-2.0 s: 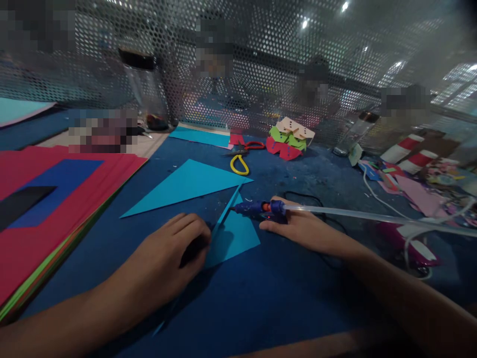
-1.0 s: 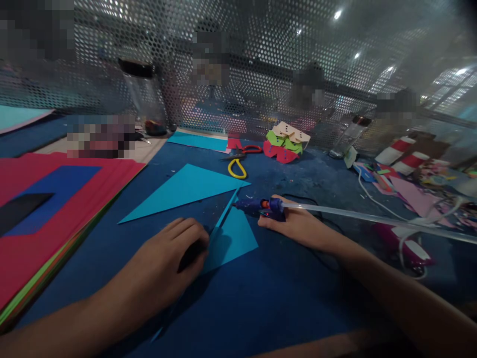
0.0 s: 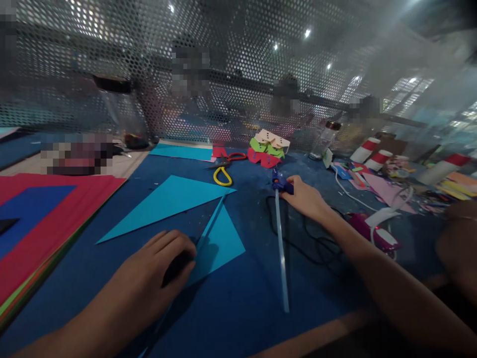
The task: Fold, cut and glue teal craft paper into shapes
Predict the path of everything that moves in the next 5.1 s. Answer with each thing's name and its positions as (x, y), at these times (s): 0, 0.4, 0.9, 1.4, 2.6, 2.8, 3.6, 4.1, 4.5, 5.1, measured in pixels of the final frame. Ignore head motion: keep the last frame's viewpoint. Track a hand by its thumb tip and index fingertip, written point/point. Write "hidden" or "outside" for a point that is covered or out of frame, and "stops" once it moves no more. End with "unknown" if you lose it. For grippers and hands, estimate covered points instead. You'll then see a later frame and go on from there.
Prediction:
folded teal paper triangle: (214, 244) (213, 244) (211, 248) (212, 247) (210, 253) stops
left hand: (193, 261)/(193, 261) (195, 261)/(197, 259) (192, 258)/(195, 262) (193, 260)/(197, 258) (190, 260)/(200, 253) (188, 260)/(199, 254) (190, 260)/(201, 253) (190, 261)/(200, 254) (191, 260)/(200, 254) (190, 259)/(204, 248)
right hand: (280, 191)/(287, 182) (283, 193)/(287, 185) (215, 221)/(206, 224) (220, 221)/(210, 224) (203, 228)/(212, 222) (204, 230)/(211, 222) (206, 224)/(212, 221) (212, 214)/(211, 213) (216, 208)/(214, 210) (218, 207)/(215, 208)

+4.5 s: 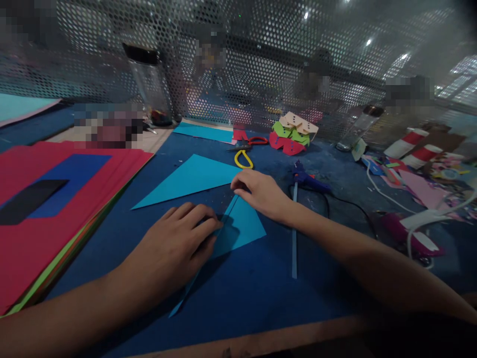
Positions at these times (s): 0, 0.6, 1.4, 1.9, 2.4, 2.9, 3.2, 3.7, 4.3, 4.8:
left hand: (214, 236)/(222, 231) (213, 235)/(226, 226) (214, 236)/(221, 234) (214, 237)/(216, 243) (209, 239)/(213, 246) stops
right hand: (238, 189)/(235, 191) (239, 189)/(236, 190) (241, 189)/(236, 190) (241, 189)/(236, 190) (234, 193)/(235, 189) (229, 201)/(233, 191) (225, 208)/(231, 191) (227, 208)/(228, 190) (235, 193)/(232, 184) (243, 186)/(235, 186)

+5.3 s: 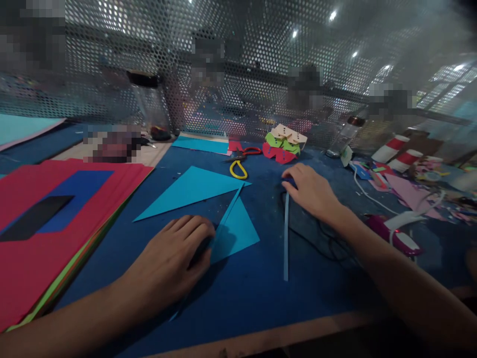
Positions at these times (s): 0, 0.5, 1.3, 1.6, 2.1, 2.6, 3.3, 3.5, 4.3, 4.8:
blue hot glue gun: (291, 183) (298, 186) (305, 187) stops
left hand: (208, 248)/(214, 244) (209, 249)/(204, 248) (205, 252)/(207, 251) (207, 250)/(212, 251) (206, 249)/(220, 236) (207, 254)/(220, 240) (203, 241)/(219, 232) (204, 232)/(215, 226) (212, 243)/(212, 233) (208, 241)/(209, 242)
right hand: (285, 183)/(283, 179) (303, 192)/(303, 186) (271, 213)/(262, 208) (270, 213)/(262, 209) (268, 218)/(246, 207) (266, 219)/(244, 207) (258, 222)/(248, 217) (259, 220)/(249, 216) (237, 266)/(235, 238) (252, 243)/(240, 237)

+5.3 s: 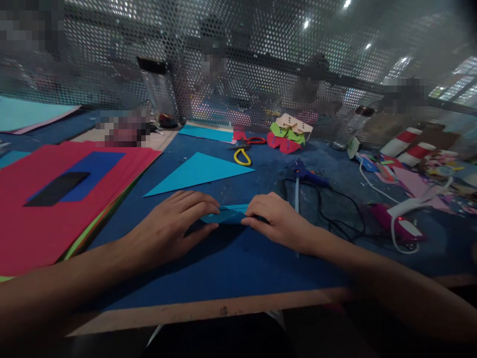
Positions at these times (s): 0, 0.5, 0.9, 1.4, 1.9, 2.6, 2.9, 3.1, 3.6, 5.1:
left hand: (216, 225)/(220, 215) (219, 247)/(236, 236) (218, 248)/(237, 235) (220, 249)/(238, 234) stops
right hand: (242, 222)/(249, 223) (243, 221)/(245, 217) (246, 223)/(240, 217) (247, 225)/(242, 221) (247, 226)/(242, 221) (246, 225)/(242, 221) (246, 226)/(242, 222) (246, 226)/(242, 223) (244, 233)/(239, 228) (254, 224)/(259, 226)

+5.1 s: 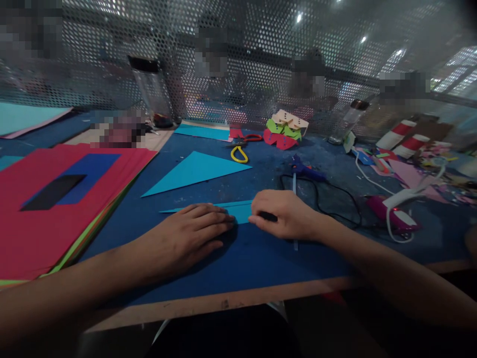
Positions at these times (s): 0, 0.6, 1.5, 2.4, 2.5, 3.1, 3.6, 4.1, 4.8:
folded teal paper triangle: (236, 212) (236, 211) (235, 212) (233, 213) (233, 213) (231, 212) (235, 211) (240, 208) (224, 191)
left hand: (222, 243)/(238, 229) (225, 241)/(237, 229) (222, 239)/(234, 230) (214, 235)/(219, 235) (213, 236)/(219, 235) (212, 226)/(217, 221) (219, 211)/(225, 200) (230, 213)/(226, 202) (214, 199)/(209, 200)
right hand: (252, 219)/(257, 221) (246, 221)/(249, 218) (247, 221)/(250, 218) (249, 221)/(250, 219) (249, 221)/(250, 219) (249, 221)/(250, 219) (253, 202)/(249, 201) (254, 198)/(251, 198) (265, 146)/(261, 145)

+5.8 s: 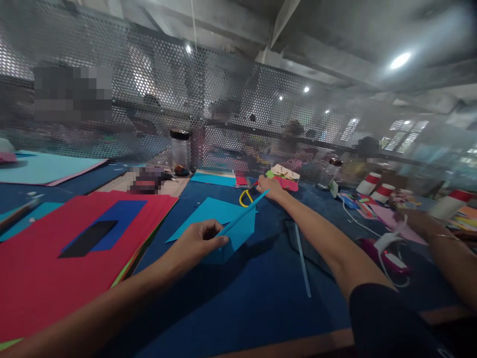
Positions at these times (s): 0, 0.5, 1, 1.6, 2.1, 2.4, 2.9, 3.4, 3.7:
folded teal paper triangle: (234, 232) (233, 223) (229, 222) (228, 217) (226, 214) (223, 209) (217, 199) (217, 198) (220, 203)
red and yellow scissors: (249, 191) (294, 184) (294, 195) (294, 193) (291, 197) (282, 221) (273, 233) (270, 237) (268, 243)
left hand: (232, 238)/(222, 240) (232, 234)/(219, 236) (228, 230)/(215, 232) (229, 226)/(217, 228) (227, 223)/(214, 223) (223, 218)/(212, 218) (218, 209)/(208, 209) (218, 209)/(209, 209) (220, 213)/(212, 214)
right hand: (257, 186)/(259, 182) (287, 175)/(286, 186) (291, 192)/(284, 192) (300, 186)/(282, 192) (293, 196)/(278, 200) (279, 232)/(269, 224) (268, 249)/(264, 242) (266, 250)/(267, 245) (265, 258)/(267, 248)

